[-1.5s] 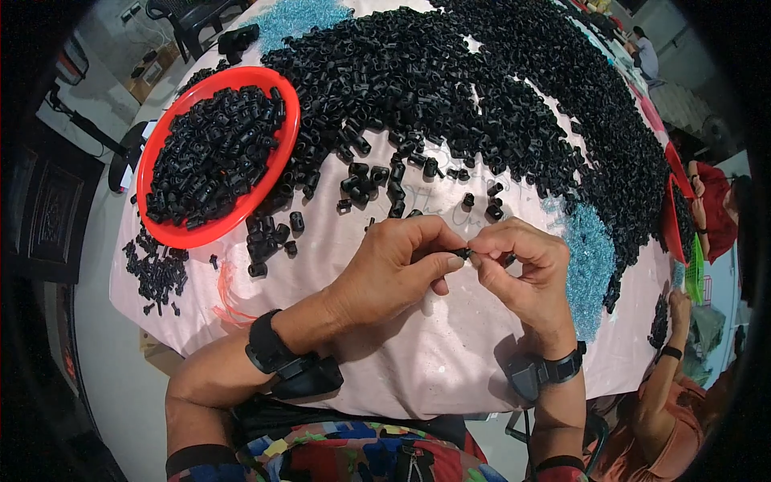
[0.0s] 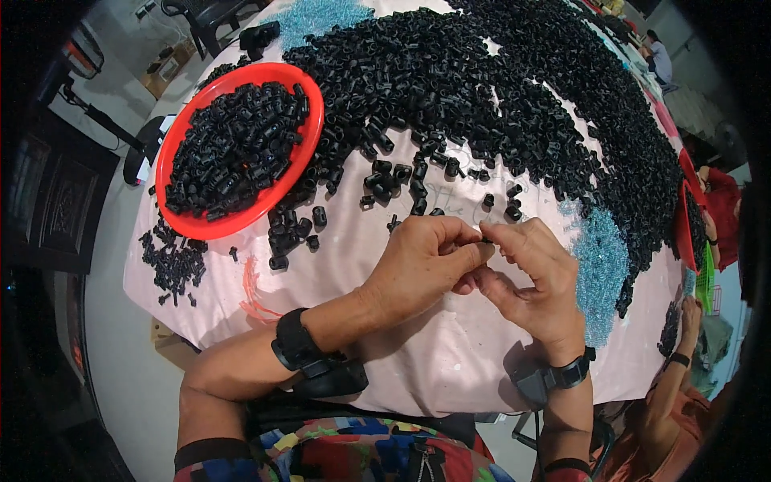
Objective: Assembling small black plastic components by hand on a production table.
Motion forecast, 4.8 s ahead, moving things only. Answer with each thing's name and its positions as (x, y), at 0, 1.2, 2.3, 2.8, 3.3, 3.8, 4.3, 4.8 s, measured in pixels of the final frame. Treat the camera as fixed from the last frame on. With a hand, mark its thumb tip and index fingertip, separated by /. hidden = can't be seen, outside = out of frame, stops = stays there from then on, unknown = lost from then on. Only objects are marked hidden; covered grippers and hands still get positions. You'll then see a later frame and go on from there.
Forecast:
black plastic component: (484, 242) (494, 249) (506, 251) (505, 245) (517, 252) (508, 252) hidden hidden
left hand: (484, 251)/(487, 249) (489, 240)/(505, 261) (473, 216)/(486, 241) (489, 237)/(494, 250) (493, 241)/(502, 255) (499, 258)/(501, 264) (225, 120)/(251, 127) (453, 260)/(460, 238)
right hand: (488, 270)/(487, 226) (480, 266)/(487, 226) (490, 263)/(500, 225) (490, 257)/(500, 219) (491, 265)/(509, 224) (482, 275)/(499, 224) (511, 224)/(512, 216) (521, 225)/(516, 216)

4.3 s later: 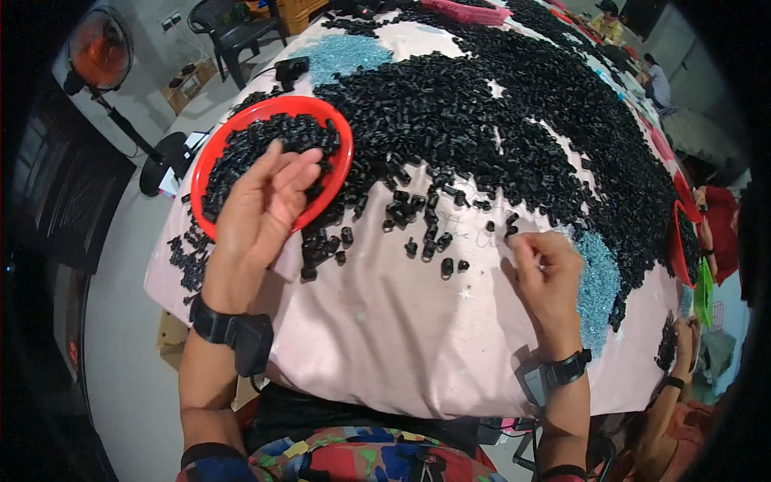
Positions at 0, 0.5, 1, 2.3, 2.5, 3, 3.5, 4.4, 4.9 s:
black plastic component: hidden hidden hidden (498, 249) (491, 246) (481, 260) (483, 269) (491, 265) (492, 268)
left hand: (275, 143)/(297, 152) (463, 278)/(469, 260) (481, 459)/(520, 441) (488, 253)/(490, 241) (488, 254)/(484, 242) (483, 267)/(481, 260) (480, 278)/(485, 261) (487, 263)/(493, 260) (482, 265)/(491, 266)
right hand: (513, 248)/(514, 242) (522, 250)/(518, 242) (513, 247)/(518, 231) (521, 248)/(518, 239) (517, 249)/(513, 243) (499, 266)/(494, 252) (502, 272)/(499, 256) stops

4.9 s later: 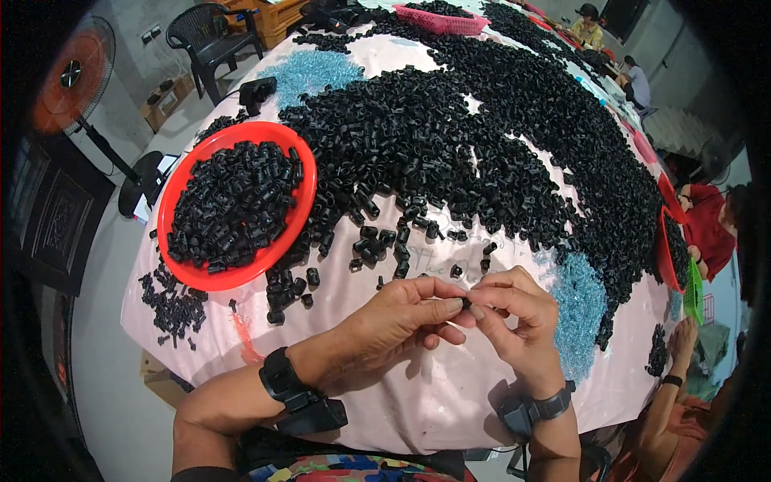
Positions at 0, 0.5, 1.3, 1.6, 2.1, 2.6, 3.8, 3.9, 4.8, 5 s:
black plastic component: (465, 304) (441, 276) (457, 297) (457, 291) (456, 295) (457, 304) (459, 296) (459, 296) (464, 302) (465, 304)
small black plastic pin: hidden hidden (476, 286) (481, 286) (469, 294) (466, 303) hidden hidden hidden hidden
left hand: (453, 301)/(465, 300) (431, 276)/(438, 270) (452, 300)/(461, 292) (453, 296)/(460, 285) (455, 300)/(461, 290) (455, 311)/(459, 300) (457, 304)/(461, 299) (457, 302)/(462, 299) (461, 295)/(469, 298) (462, 293)/(476, 303)
right hand: (478, 308)/(472, 294) (472, 292)/(459, 263) (476, 296)/(472, 275) (482, 297)/(480, 276) (470, 304)/(467, 285) (474, 312)/(466, 294) (470, 305)/(463, 288) (470, 306)/(464, 286) (453, 322)/(455, 282) (459, 317)/(464, 281)

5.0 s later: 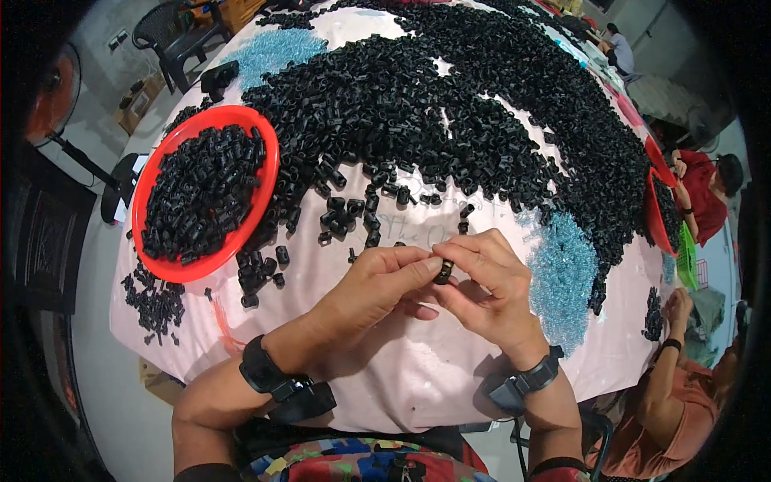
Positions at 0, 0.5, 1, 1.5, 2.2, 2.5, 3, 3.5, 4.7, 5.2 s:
left hand: (438, 260)/(455, 270) (440, 275)/(456, 288) (441, 265)/(462, 283) (439, 268)/(463, 291) (434, 263)/(460, 281) (440, 269)/(460, 281) (439, 266)/(445, 269) (430, 254)/(438, 261) (388, 272)/(391, 238) (496, 396)/(537, 352)
right hand: (439, 286)/(440, 247) (437, 289)/(439, 254) (435, 293)/(434, 250) (429, 298)/(435, 258) (438, 291)/(441, 253) (435, 292)/(441, 247) (439, 288)/(441, 249) (445, 281)/(451, 245) (480, 233)/(472, 227) (505, 226)/(503, 223)

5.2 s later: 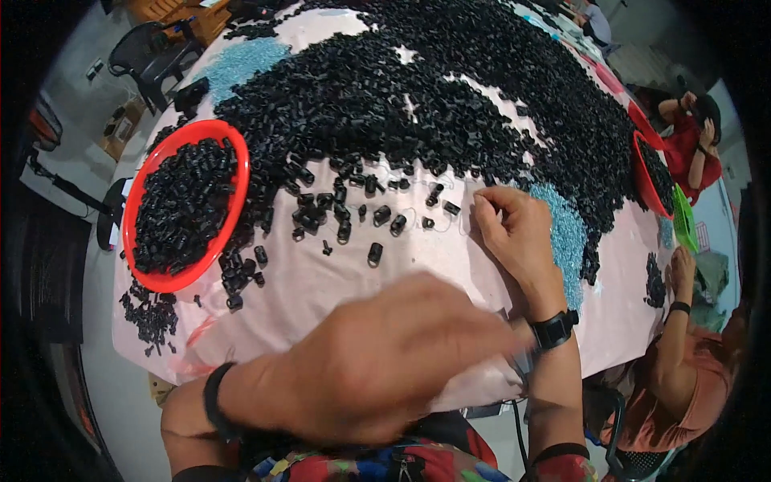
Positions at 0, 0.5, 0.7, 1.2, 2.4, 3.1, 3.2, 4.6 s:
black plastic component: (435, 194) (435, 194) (435, 194) (435, 194) (432, 183) (423, 250) (423, 249) (417, 246)
left hand: (473, 376)/(515, 327) outside (355, 352)/(401, 329) (404, 241)/(426, 221) (429, 186)/(430, 173) (418, 259)/(422, 247) (417, 258)/(422, 246) (412, 255)/(422, 243)
right hand: (484, 202)/(483, 199) (495, 202)/(496, 191) (499, 201)/(501, 190) (482, 202)/(483, 202) (469, 193)/(467, 186) (433, 244)/(434, 230) (433, 244)/(433, 230) (433, 244)/(422, 227)

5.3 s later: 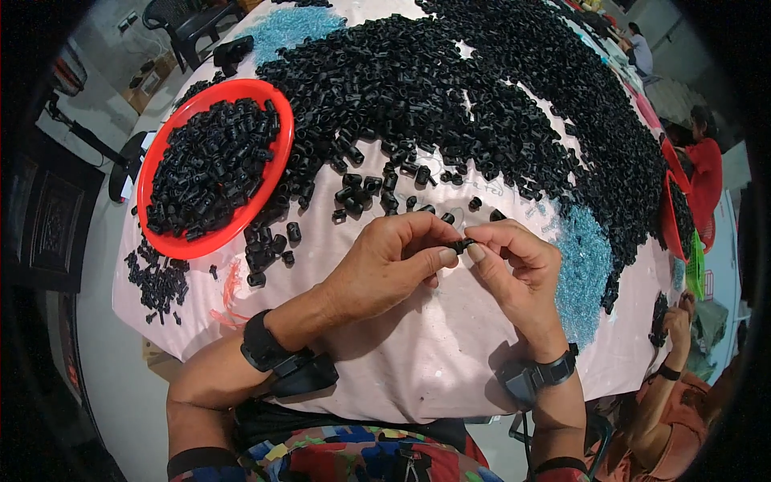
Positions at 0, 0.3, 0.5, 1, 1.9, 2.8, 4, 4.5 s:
black plastic component: (457, 247) (457, 248) (457, 248) (455, 258) (454, 246) (469, 255) (459, 265) (466, 265)
left hand: (452, 253)/(458, 246) (451, 256)/(458, 245) (449, 255)/(454, 250) (447, 265)/(446, 258) (454, 255)/(451, 252) (464, 256)/(472, 258) (460, 249)/(476, 276) (466, 254)/(483, 279)
right hand: (473, 250)/(467, 233) (472, 252)/(466, 235) (471, 254)/(465, 238) (469, 262)/(463, 250) (464, 270)/(458, 240) (455, 278)/(453, 228) (450, 280)/(452, 236) (452, 280)/(456, 238)

